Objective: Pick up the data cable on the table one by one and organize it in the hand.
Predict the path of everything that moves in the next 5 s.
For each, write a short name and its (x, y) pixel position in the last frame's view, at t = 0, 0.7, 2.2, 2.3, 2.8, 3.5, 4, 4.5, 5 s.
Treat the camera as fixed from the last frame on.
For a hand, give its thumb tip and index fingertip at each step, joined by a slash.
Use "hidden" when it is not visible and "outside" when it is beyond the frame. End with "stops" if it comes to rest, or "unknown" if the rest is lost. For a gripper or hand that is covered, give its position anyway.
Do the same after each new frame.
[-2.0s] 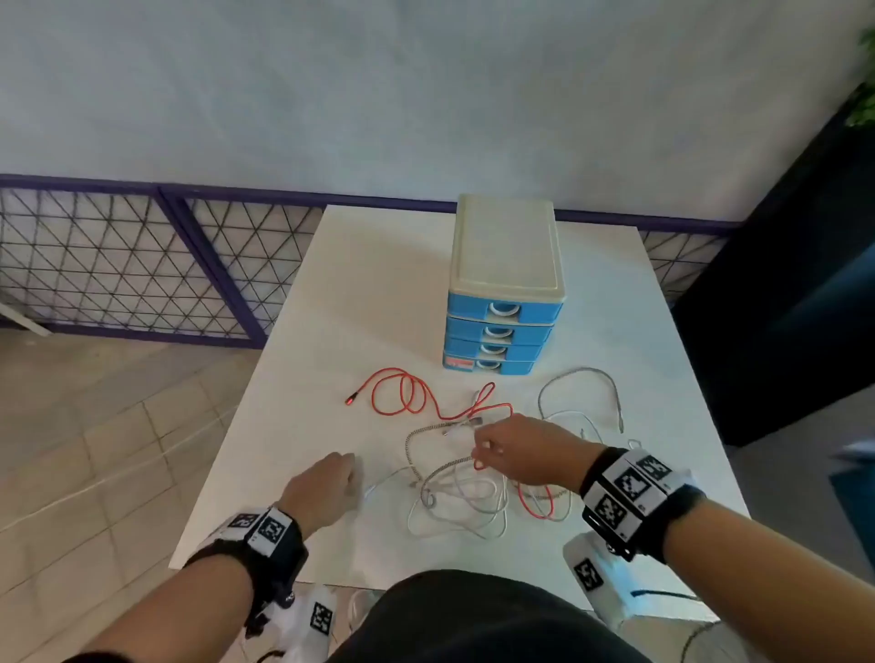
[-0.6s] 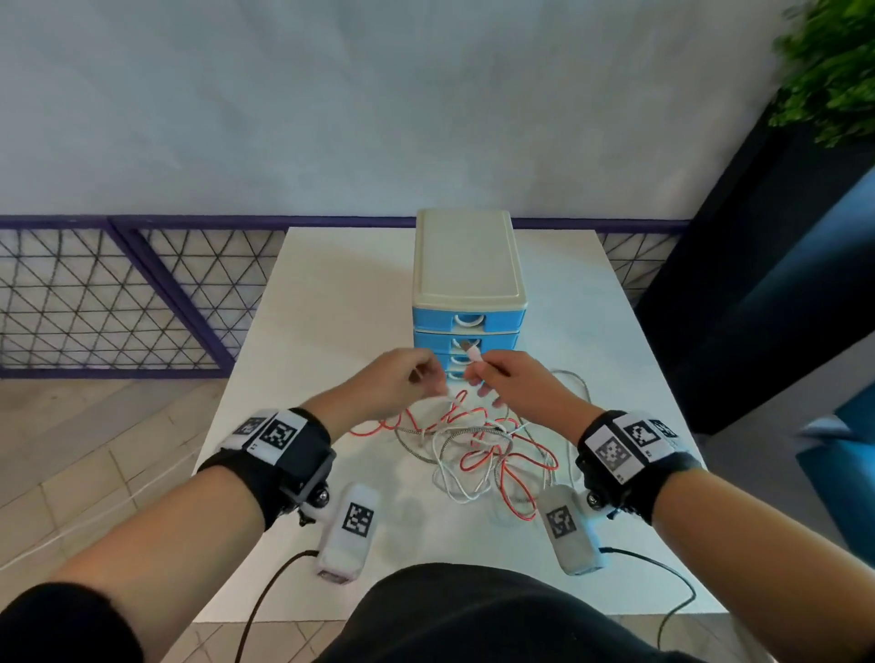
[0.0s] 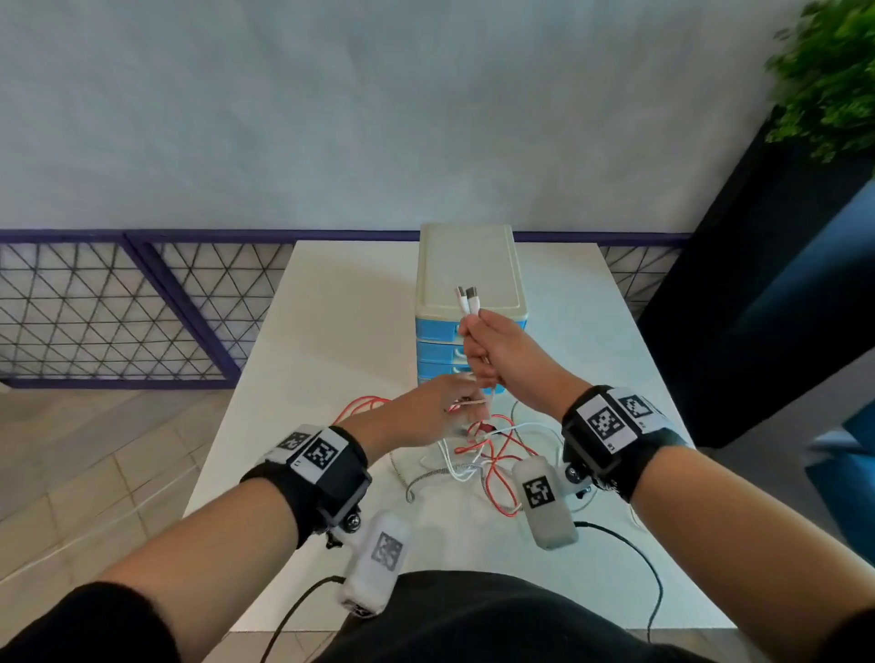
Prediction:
bunch of red, white and grey data cables: (476, 440) (487, 436) (479, 435) (471, 435) (466, 440) (489, 445) (529, 455) (505, 433) (465, 413)
left hand: (486, 409)/(481, 418) (455, 484)/(470, 468) (438, 404)/(438, 390) (430, 393)/(430, 378) (434, 340)/(445, 340) (476, 346)/(477, 359) (514, 428)/(518, 431) (499, 411)/(497, 408) (465, 344)/(460, 360)
right hand: (469, 317)/(461, 336) (530, 256)/(523, 270) (511, 328)/(503, 345) (501, 332)/(491, 347) (487, 356)/(477, 372) (544, 344)/(533, 354) (553, 355)/(569, 367) (538, 341)/(532, 358) (483, 343)/(491, 358)

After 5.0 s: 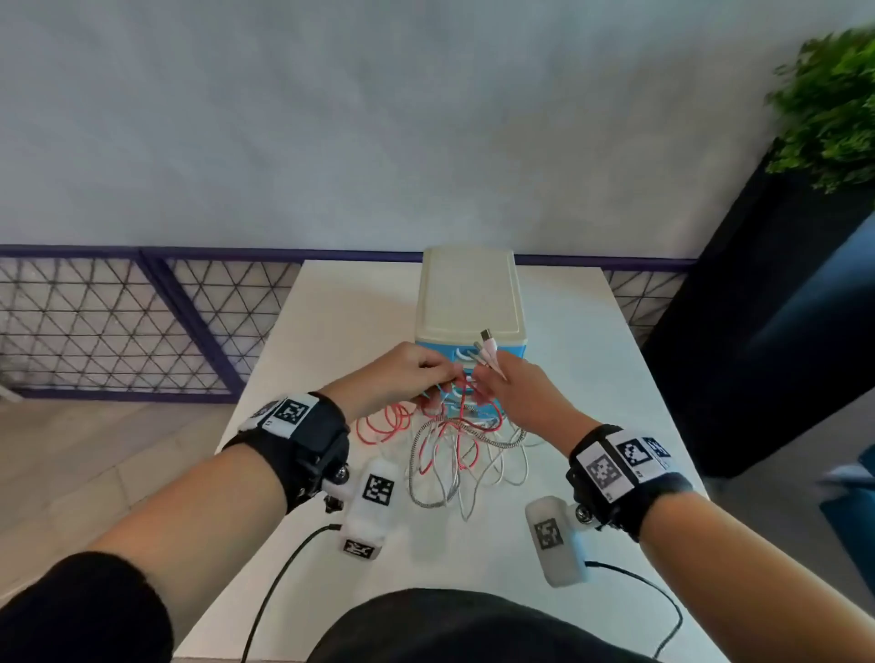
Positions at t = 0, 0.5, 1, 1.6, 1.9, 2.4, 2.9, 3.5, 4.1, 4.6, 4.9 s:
bunch of red, white and grey data cables: (458, 437) (448, 431) (467, 443) (461, 424) (461, 425) (484, 443) (512, 458) (495, 461) (502, 440) (510, 444) (481, 426)
left hand: (460, 368)/(455, 383) (403, 353)/(407, 366) (502, 391)/(497, 418) (460, 452)/(449, 456) (452, 475)/(455, 459) (466, 371)/(473, 414) (477, 444)/(479, 442) (485, 376)/(495, 374) (436, 418)/(419, 454) (402, 394)/(389, 400) (482, 365)/(475, 354)
right hand: (478, 368)/(486, 383) (476, 329)/(469, 352) (470, 282)/(461, 298) (497, 233)/(491, 254) (505, 233)/(496, 254) (534, 291)/(526, 311) (544, 322)/(532, 344) (502, 359)/(493, 383) (523, 356)/(521, 365) (512, 338)/(513, 375) (487, 324)/(473, 347)

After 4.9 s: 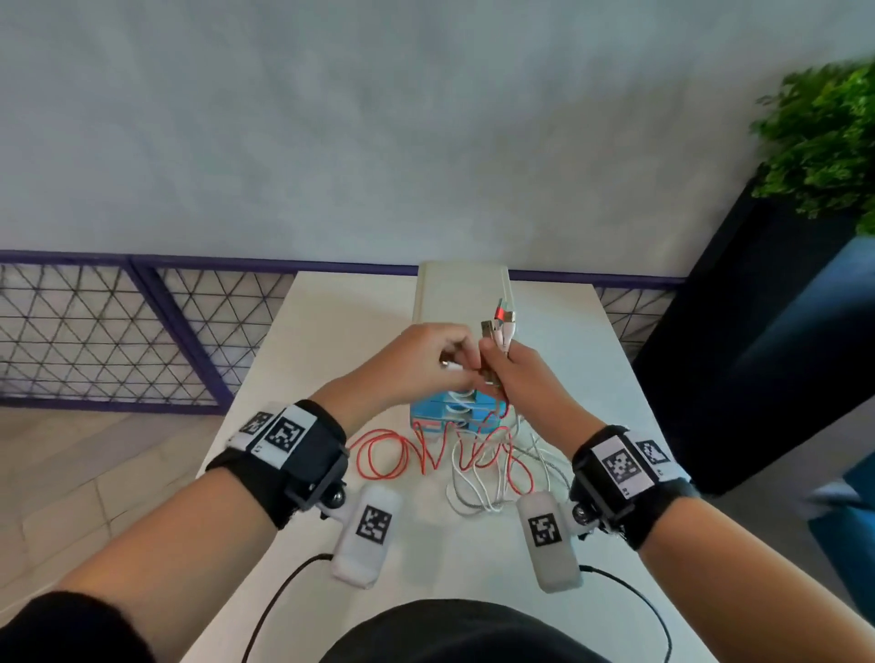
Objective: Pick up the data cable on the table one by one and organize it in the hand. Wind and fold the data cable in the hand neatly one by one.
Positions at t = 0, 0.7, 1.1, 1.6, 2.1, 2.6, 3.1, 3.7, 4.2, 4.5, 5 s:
bunch of red, white and grey data cables: (479, 444) (466, 455) (462, 453) (462, 450) (462, 454) (465, 440) (466, 441) (463, 452) (461, 440) (462, 452) (457, 442)
left hand: (480, 383)/(473, 372) (463, 309)/(472, 276) (453, 319)/(454, 312) (443, 321)/(449, 288) (445, 316)/(450, 295) (496, 373)/(493, 398) (498, 376)/(502, 401) (493, 311)/(500, 275) (499, 326)/(519, 378) (515, 373)/(511, 393) (480, 379)/(474, 411)
right hand: (484, 342)/(471, 364) (461, 342)/(464, 372) (447, 343)/(441, 377) (457, 336)/(431, 356) (456, 331)/(448, 356) (488, 284)/(476, 301) (488, 290)/(471, 311) (454, 347)/(470, 362) (480, 287)/(475, 316) (483, 279)/(482, 309) (549, 261)/(541, 291)

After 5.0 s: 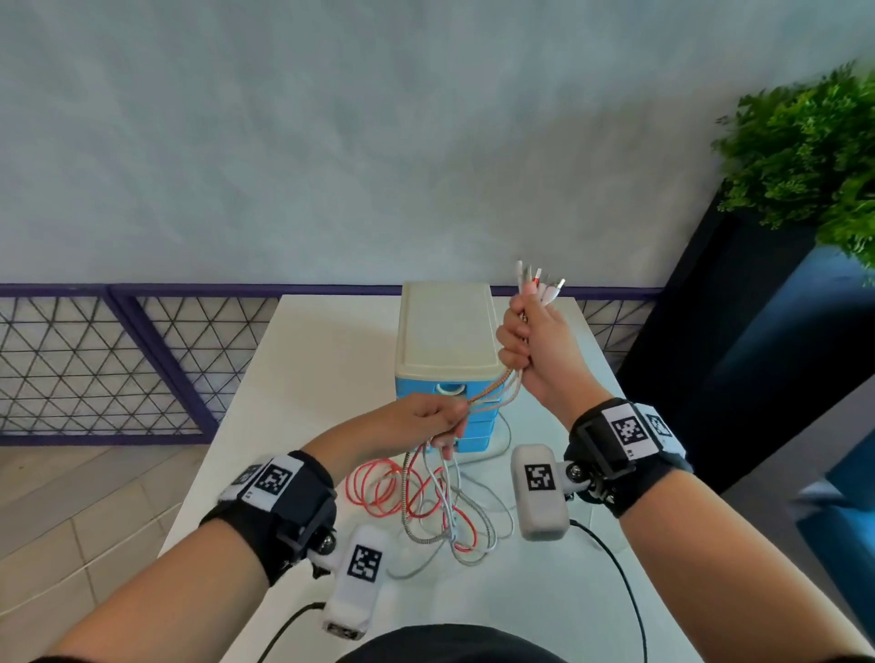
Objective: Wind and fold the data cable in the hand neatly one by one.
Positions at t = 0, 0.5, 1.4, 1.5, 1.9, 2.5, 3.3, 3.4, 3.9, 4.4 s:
bunch of red, white and grey data cables: (444, 465) (422, 450) (437, 434) (436, 435) (429, 449) (426, 422) (424, 415) (427, 414) (429, 412) (449, 415)
left hand: (465, 400)/(460, 433) (451, 390)/(452, 405) (477, 370)/(471, 367) (477, 382)/(464, 367) (475, 381)/(448, 359) (432, 433)/(435, 432) (368, 415)/(366, 430) (354, 431)/(353, 453) (349, 440)/(347, 464) (454, 398)/(417, 395)
right hand: (527, 282)/(520, 311) (517, 289)/(517, 311) (464, 338)/(443, 365) (458, 343)/(439, 383) (441, 348)/(471, 384) (469, 305)/(445, 328) (504, 325)/(500, 346) (512, 321)/(508, 340) (511, 318)/(508, 340) (477, 320)/(475, 337)

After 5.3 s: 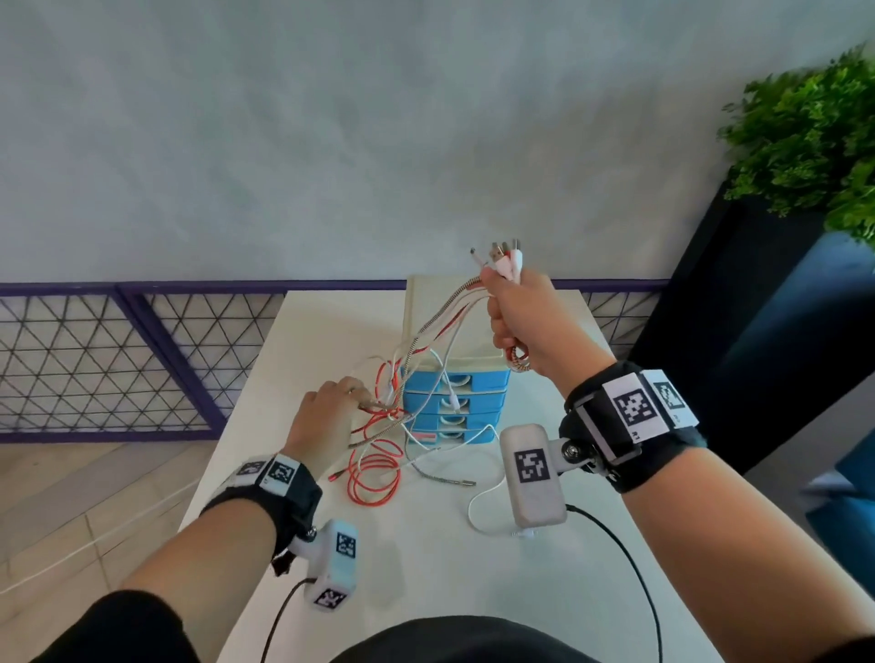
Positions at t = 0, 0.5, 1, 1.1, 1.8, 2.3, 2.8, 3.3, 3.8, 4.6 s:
bunch of red, white and grey data cables: (424, 376) (423, 392) (447, 409) (448, 407) (454, 393) (450, 395) (449, 386) (460, 362) (456, 358) (476, 400)
left hand: (344, 418)/(372, 404) (397, 329)/(399, 331) (429, 419)/(427, 431) (423, 416)/(425, 429) (349, 438)/(337, 445) (457, 322)/(468, 380) (460, 318)/(463, 366) (465, 344)/(460, 376) (455, 387)/(454, 379) (483, 429)/(479, 439)
right hand: (488, 271)/(487, 289) (449, 312)/(462, 328) (486, 285)/(490, 306) (496, 288)/(496, 309) (505, 264)/(506, 281) (472, 290)/(486, 312) (488, 319)/(486, 343) (484, 309)/(483, 325) (453, 317)/(459, 336) (514, 259)/(513, 294)

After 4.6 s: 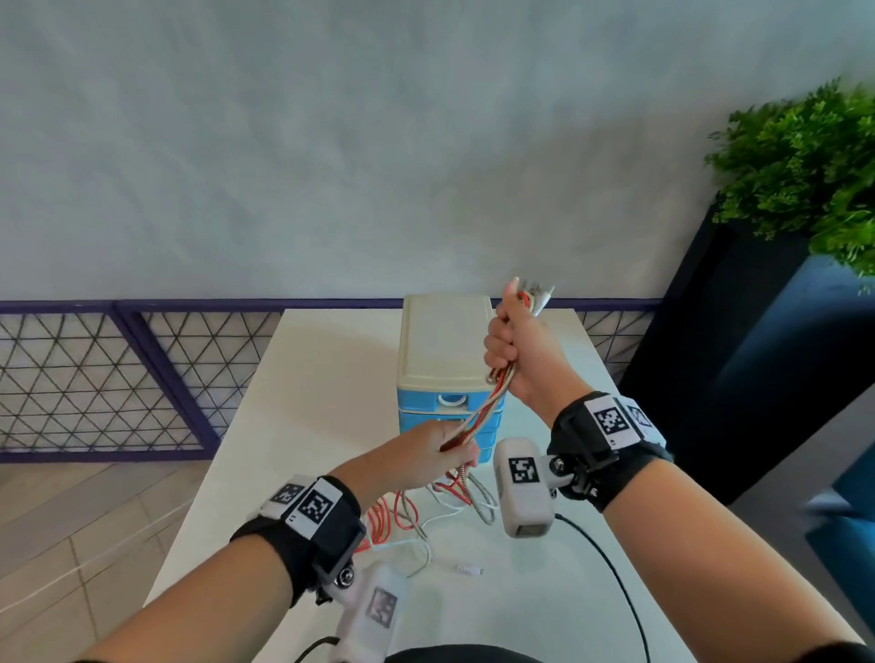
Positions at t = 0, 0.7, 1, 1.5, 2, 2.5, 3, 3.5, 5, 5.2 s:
bunch of red, white and grey data cables: (472, 421) (451, 417) (447, 419) (458, 428) (460, 423) (452, 422) (463, 426) (463, 411) (500, 395) (496, 393)
left hand: (479, 450)/(475, 460) (416, 424)/(408, 430) (408, 386)/(410, 393) (411, 422)/(380, 467) (395, 407)/(375, 441) (379, 402)/(348, 428) (395, 441)/(349, 459) (383, 421)/(370, 461) (459, 382)/(443, 404) (467, 379)/(454, 394)
right hand: (509, 282)/(508, 315) (525, 295)/(527, 324) (523, 311)/(527, 338) (564, 289)/(558, 311) (569, 289)/(563, 313) (562, 293)/(553, 318) (576, 287)/(570, 311) (574, 260)/(570, 287) (498, 312)/(494, 339) (468, 345)/(450, 376)

